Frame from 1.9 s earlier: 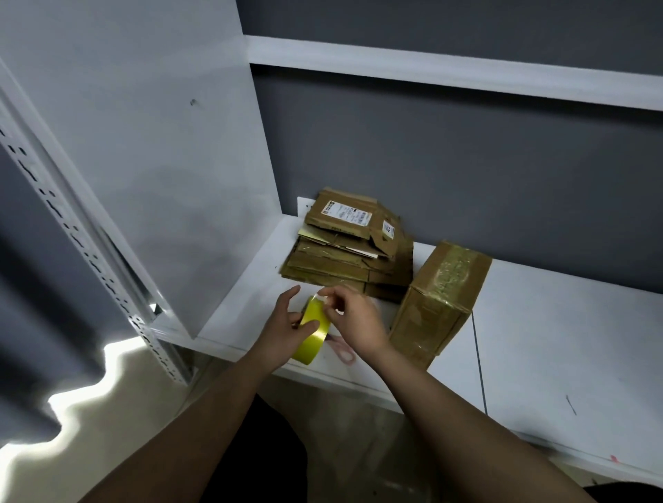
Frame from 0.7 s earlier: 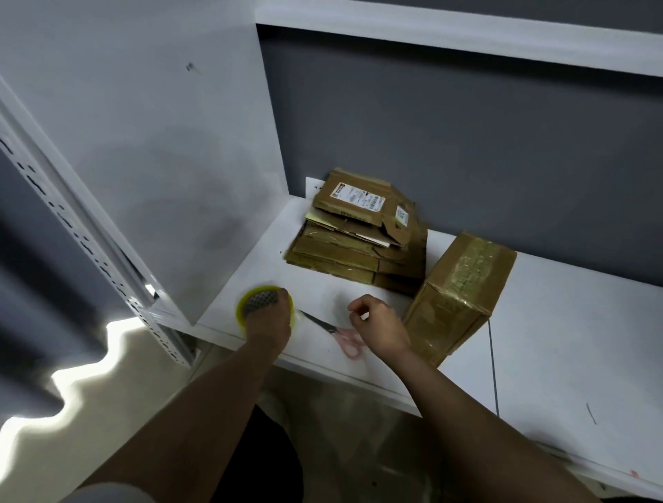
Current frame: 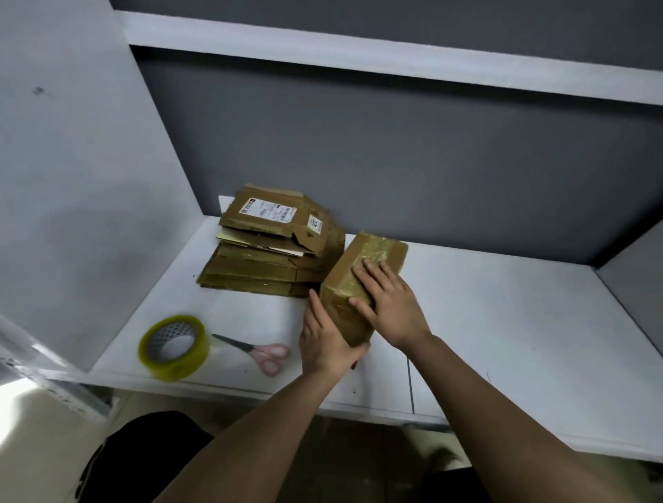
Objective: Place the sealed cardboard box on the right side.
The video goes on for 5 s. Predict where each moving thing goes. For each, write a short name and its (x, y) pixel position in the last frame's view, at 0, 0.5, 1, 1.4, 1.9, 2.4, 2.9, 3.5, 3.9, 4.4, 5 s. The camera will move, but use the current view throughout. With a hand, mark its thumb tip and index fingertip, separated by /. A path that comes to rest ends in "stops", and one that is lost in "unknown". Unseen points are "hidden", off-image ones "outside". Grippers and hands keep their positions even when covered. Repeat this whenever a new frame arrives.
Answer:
plain brown cardboard box: (360, 282) (359, 291) (338, 307) (340, 311) (336, 309) (357, 332) (352, 303) (358, 309) (375, 328) (374, 342) (372, 336)
left hand: (374, 339)/(310, 288) (376, 327)/(327, 257) (358, 340)/(327, 256) (355, 347)/(331, 261) (355, 344)/(323, 258) (360, 385)/(344, 286) (307, 276)/(285, 261) (316, 322)/(298, 282) (337, 336)/(320, 305) (337, 310)/(308, 293) (330, 307)/(333, 291)
right hand: (352, 296)/(355, 262) (379, 271)/(378, 249) (362, 274)/(362, 248) (362, 271)/(365, 250) (374, 284)/(371, 254) (409, 245)/(386, 271) (418, 288)/(421, 269) (413, 311)/(405, 299) (407, 352)/(421, 318) (457, 329)/(457, 318) (423, 297)/(419, 301)

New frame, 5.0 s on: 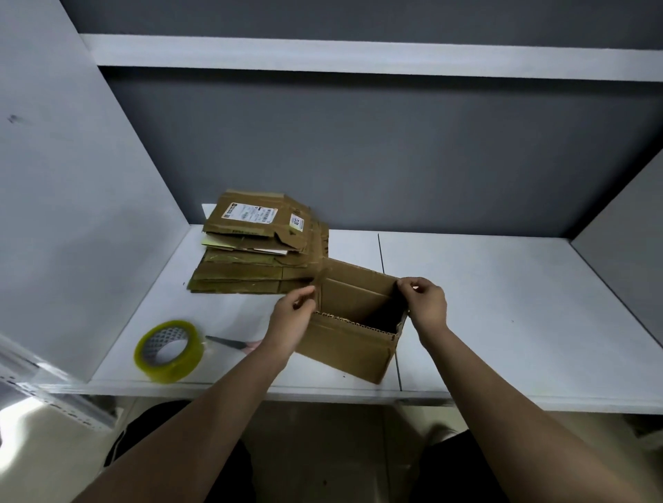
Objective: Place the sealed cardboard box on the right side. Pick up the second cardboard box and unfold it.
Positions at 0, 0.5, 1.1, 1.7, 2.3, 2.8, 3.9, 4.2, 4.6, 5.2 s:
plain brown cardboard box: (350, 319) (348, 317) (439, 263) (532, 254) (548, 241) (557, 239) (560, 230) stops
cardboard box with white shipping label: (257, 218) (257, 218) (257, 218) (257, 218) (257, 218) (257, 218) (257, 218) (264, 225) (268, 223) (337, 264)
left hand: (309, 297)/(313, 282) (342, 307)/(308, 304) (466, 242)/(447, 236) (567, 244)/(545, 211) (573, 239)/(573, 211) (578, 231)/(576, 206) (256, 211)/(242, 197) (235, 225)/(218, 206) (216, 212)/(218, 216) (283, 282)/(282, 258)
right hand: (398, 279)/(394, 284) (397, 300)/(395, 295) (505, 258)/(502, 240) (585, 247)/(598, 225) (595, 244)/(617, 218) (600, 241)/(634, 217) (321, 212)/(324, 203) (286, 239)/(301, 226) (298, 225)/(302, 226) (393, 278)/(389, 258)

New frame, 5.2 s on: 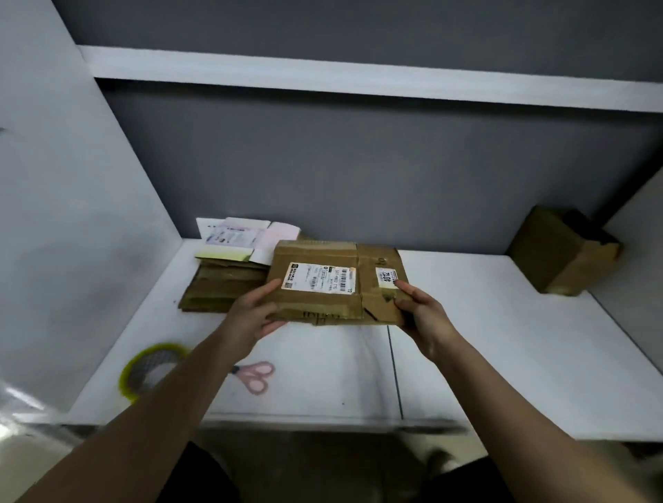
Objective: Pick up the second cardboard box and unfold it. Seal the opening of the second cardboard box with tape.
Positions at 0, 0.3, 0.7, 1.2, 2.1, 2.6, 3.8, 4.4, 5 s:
cardboard box with white shipping label: (336, 282) (346, 320) (353, 337) (357, 345) (353, 352) (352, 356) (352, 359) (353, 360) (350, 372)
left hand: (282, 305)/(282, 280) (297, 345)/(295, 317) (305, 343)/(292, 317) (320, 322)/(313, 315) (316, 337)/(324, 330) (314, 335)/(293, 287) (312, 335)/(325, 330) (317, 334)/(326, 329) (306, 311)/(313, 304)
right hand: (396, 302)/(392, 281) (400, 375)/(406, 327) (411, 342)/(404, 327) (412, 323)/(418, 326) (402, 336)/(390, 334) (390, 333)/(389, 307) (398, 325)/(387, 331) (396, 331)/(384, 330) (366, 303)/(362, 299)

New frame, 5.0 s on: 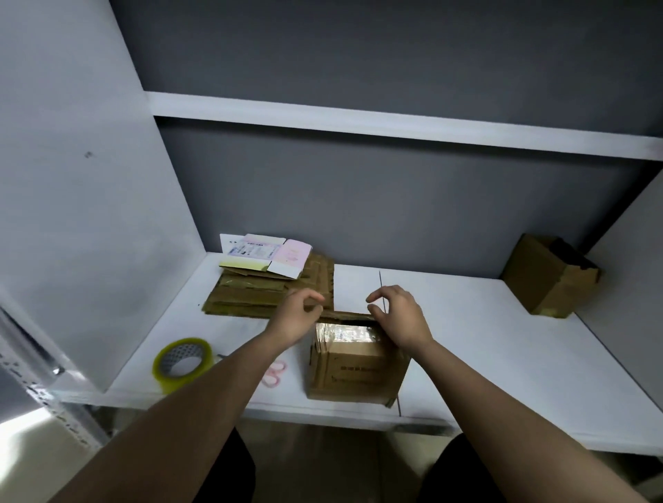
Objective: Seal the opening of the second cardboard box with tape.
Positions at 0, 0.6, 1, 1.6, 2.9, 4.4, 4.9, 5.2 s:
yellow tape roll: (183, 364) (185, 361) (197, 348) (308, 290) (344, 272) (324, 312) stops
cardboard box with white shipping label: (355, 359) (354, 346) (354, 346) (354, 346) (354, 346) (357, 353) stops
left hand: (320, 307)/(326, 302) (185, 377)/(193, 344) (199, 348)/(205, 325) (295, 285)/(308, 261) (361, 275)/(347, 238) (329, 272)/(326, 274) (332, 272)/(330, 271) (334, 274)/(326, 280)
right hand: (370, 303)/(367, 300) (232, 324)/(228, 326) (229, 335)/(230, 322) (330, 261)/(333, 271) (440, 222)/(435, 234) (388, 303)/(394, 311) (391, 304)/(394, 313) (393, 305)/(396, 311)

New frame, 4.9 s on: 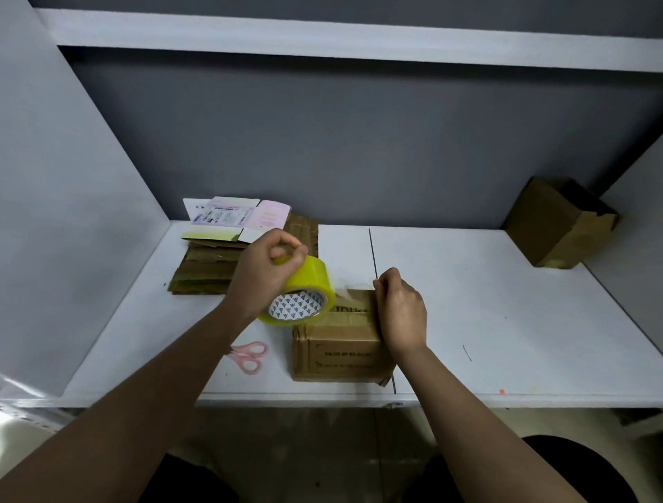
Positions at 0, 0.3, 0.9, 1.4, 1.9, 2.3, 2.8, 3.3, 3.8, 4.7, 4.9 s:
yellow tape roll: (298, 292) (296, 295) (313, 298) (313, 299) (317, 298) (315, 300) (315, 299) (320, 296) (318, 298) (321, 297) (312, 299)
left hand: (305, 248)/(303, 248) (308, 251)/(299, 259) (339, 257)/(322, 265) (336, 258)/(320, 266) (339, 259)/(322, 266) (338, 260)/(321, 267) (339, 260)/(321, 267) (336, 300)/(337, 264) (345, 304)/(353, 274) (339, 298)/(345, 270) (335, 304)/(341, 277)
right hand: (382, 279)/(386, 289) (384, 279)/(388, 286) (420, 297)/(416, 310) (408, 310)/(404, 321) (396, 315)/(391, 325) (401, 320)/(405, 307) (359, 339)/(391, 281) (357, 341)/(375, 295) (359, 342)/(373, 321) (337, 353)/(349, 310) (339, 350)/(349, 310)

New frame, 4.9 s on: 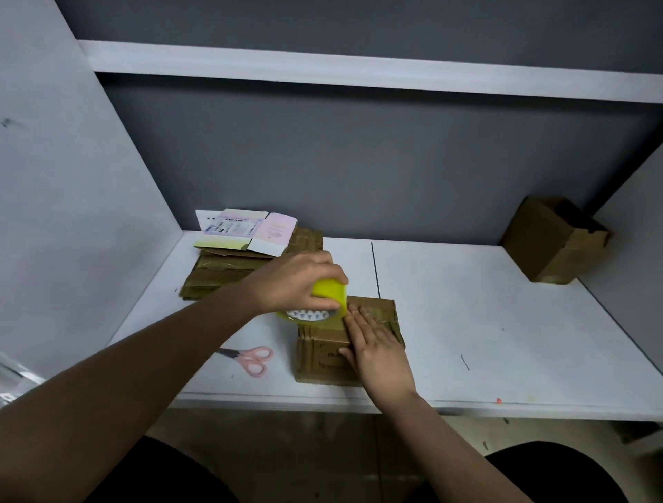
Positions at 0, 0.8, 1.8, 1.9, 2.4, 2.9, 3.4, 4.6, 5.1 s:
yellow tape roll: (317, 301) (261, 317) (308, 352) (308, 354) (297, 369) (309, 368) stops
cardboard box with white shipping label: (347, 341) (346, 337) (359, 311) stops
left hand: (338, 306)/(345, 281) (278, 326)/(286, 305) (318, 338)/(313, 310) (314, 336)/(309, 312) (317, 336)/(308, 346) (317, 339)/(313, 335) (316, 339)/(311, 334) (315, 331)/(305, 342) (308, 341)/(309, 334)
right hand: (341, 353)/(351, 314) (340, 350)/(348, 317) (333, 316)/(335, 291) (330, 319)/(335, 292) (327, 317)/(336, 299) (322, 313)/(334, 302) (325, 318)/(335, 299) (326, 312)/(334, 298) (326, 311)/(332, 297)

